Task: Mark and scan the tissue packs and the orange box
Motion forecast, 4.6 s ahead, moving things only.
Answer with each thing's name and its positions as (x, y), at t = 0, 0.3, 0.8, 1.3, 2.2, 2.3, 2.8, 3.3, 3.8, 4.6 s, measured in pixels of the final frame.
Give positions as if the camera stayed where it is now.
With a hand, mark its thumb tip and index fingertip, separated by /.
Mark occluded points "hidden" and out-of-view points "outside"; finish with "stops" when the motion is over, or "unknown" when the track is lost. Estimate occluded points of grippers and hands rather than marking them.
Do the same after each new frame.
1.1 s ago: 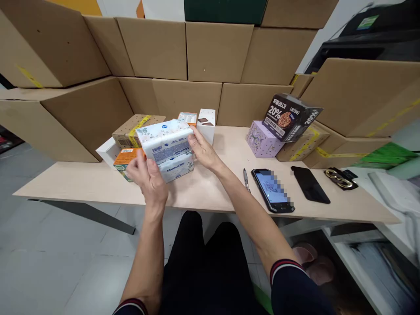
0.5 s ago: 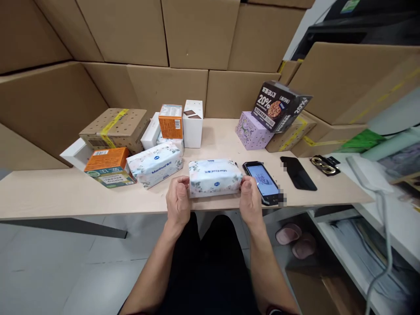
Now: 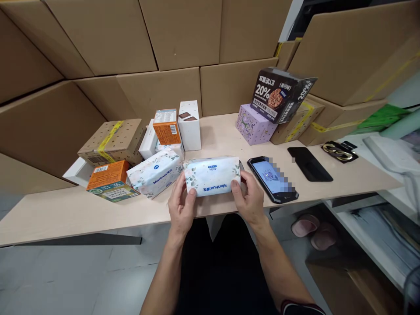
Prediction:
white floral tissue pack: (213, 176) (211, 176) (212, 176) (210, 179) (213, 179) (212, 178) (206, 181) (204, 180) (204, 180) (211, 179)
pen: (241, 165) (241, 165) (241, 165) (241, 165) (253, 169) (262, 163) (226, 166) (229, 162) (228, 162) (243, 193)
left hand: (194, 190)/(185, 173) (192, 191)/(184, 178) (189, 183)/(185, 168) (194, 196)/(180, 175) (204, 195)/(205, 186) (203, 195)/(205, 187) (203, 193)/(206, 184) (204, 193)/(206, 185) (204, 193)/(206, 185) (201, 193)/(203, 182)
right hand: (234, 182)/(234, 172) (233, 184)/(234, 175) (234, 185)/(235, 168) (238, 188)/(234, 187) (257, 169)/(248, 162) (256, 166)/(257, 157) (208, 165)/(210, 165) (210, 164)/(212, 170) (209, 165)/(211, 171) (245, 181)/(234, 170)

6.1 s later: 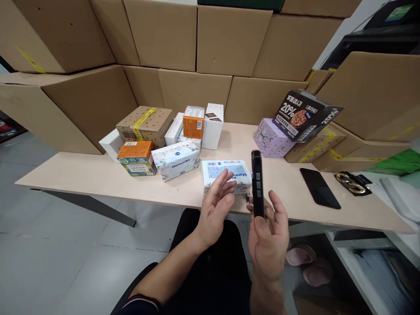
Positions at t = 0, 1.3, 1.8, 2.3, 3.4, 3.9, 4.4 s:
white floral tissue pack: (227, 174) (227, 174) (227, 174) (227, 174) (227, 175) (228, 179) (256, 141)
black handheld scanner: (257, 186) (240, 190) (238, 188) (260, 186) (288, 189) (283, 190) (283, 190)
left hand: (231, 195)/(228, 171) (226, 176)/(251, 179) (223, 176)/(249, 176) (226, 184)/(239, 175) (219, 188)/(204, 157) (192, 168)/(199, 158) (211, 184)/(210, 178)
right hand: (254, 213)/(269, 193) (229, 212)/(256, 193) (228, 210)/(255, 191) (244, 206)/(276, 192) (254, 196)/(273, 175) (246, 197)/(250, 171) (261, 147)/(273, 135)

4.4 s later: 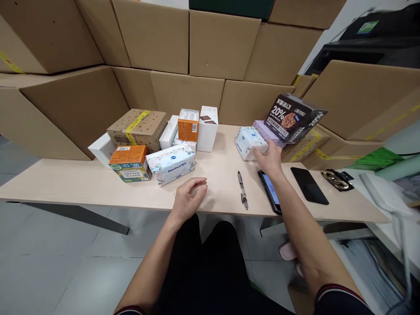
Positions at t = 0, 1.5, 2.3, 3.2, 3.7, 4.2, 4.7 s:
white floral tissue pack: (171, 164) (208, 171) (207, 168) stops
left hand: (208, 188)/(207, 181) (177, 174)/(185, 186) (191, 177)/(181, 171) (186, 176)/(180, 166) (186, 174)/(182, 167) (189, 177)/(181, 165) (190, 177)/(181, 165)
right hand: (255, 148)/(266, 137) (228, 155)/(218, 162) (224, 162)/(224, 151) (229, 154)/(223, 160) (222, 161)/(221, 161) (224, 163)/(224, 159) (241, 163)/(237, 165)

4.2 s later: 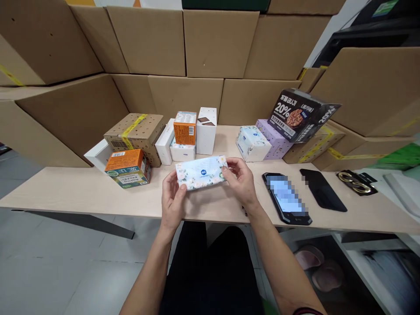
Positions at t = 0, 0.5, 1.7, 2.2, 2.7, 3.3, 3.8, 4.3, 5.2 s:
white floral tissue pack: (202, 172) (203, 174) (211, 184) (209, 185) (208, 185) (209, 183) (211, 182) (213, 181) (196, 185)
pen: (245, 210) (245, 210) (272, 168) (233, 173) (237, 172) (244, 173) (244, 189) (240, 198) (240, 198)
black handheld scanner: (286, 198) (286, 198) (286, 198) (286, 198) (286, 198) (286, 198) (286, 198) (286, 198) (273, 197)
left hand: (184, 184)/(177, 171) (185, 184)/(177, 171) (202, 202)/(193, 174) (208, 201)/(195, 174) (208, 201)/(194, 174) (207, 200)/(194, 173) (202, 194)/(192, 172) (203, 194)/(192, 172) (196, 219)/(197, 210)
right hand: (222, 168)/(223, 163) (241, 167)/(237, 170) (288, 168)/(260, 162) (218, 172)/(219, 170) (221, 173)/(221, 180) (232, 168)/(231, 174) (248, 190)/(238, 175) (253, 190)/(258, 174) (259, 214)/(295, 193)

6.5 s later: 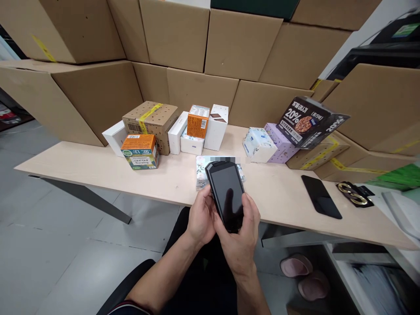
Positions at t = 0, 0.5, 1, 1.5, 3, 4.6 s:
white floral tissue pack: (204, 172) (204, 172) (204, 172) (204, 172) (210, 171) (272, 125)
black handheld scanner: (227, 194) (225, 193) (225, 191) (230, 189) (280, 194) (280, 194)
orange and green box: (140, 151) (140, 151) (140, 151) (140, 151) (140, 151) (165, 158)
left hand: (213, 184)/(224, 183) (211, 183)/(221, 182) (210, 181)/(220, 181) (212, 181)/(226, 183) (189, 189)/(192, 186) (177, 169)/(153, 150)
right hand: (219, 211)/(245, 194) (218, 210)/(244, 192) (218, 209)/(243, 190) (222, 207)/(249, 190) (227, 176)/(233, 157) (227, 172)/(220, 170)

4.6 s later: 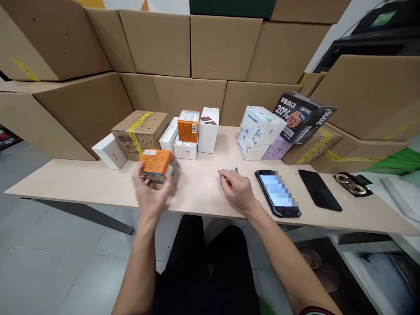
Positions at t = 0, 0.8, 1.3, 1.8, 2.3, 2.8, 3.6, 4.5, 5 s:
orange and green box: (158, 166) (212, 176) (212, 176) (209, 178) (206, 174) (209, 171) (212, 175) (209, 179) (208, 178)
left hand: (172, 177)/(144, 160) (210, 192)/(195, 163) (206, 197)/(202, 165) (214, 198)/(188, 160) (215, 195)/(187, 167) (203, 190)/(185, 163) (201, 192)/(191, 162) (211, 196)/(198, 169) (210, 196)/(187, 167)
right hand: (222, 175)/(215, 173) (233, 173)/(221, 170) (223, 176)/(221, 169) (224, 176)/(219, 173) (203, 198)/(216, 164) (219, 185)/(224, 159) (226, 188)/(221, 161) (219, 185)/(219, 160) (214, 189)/(221, 158)

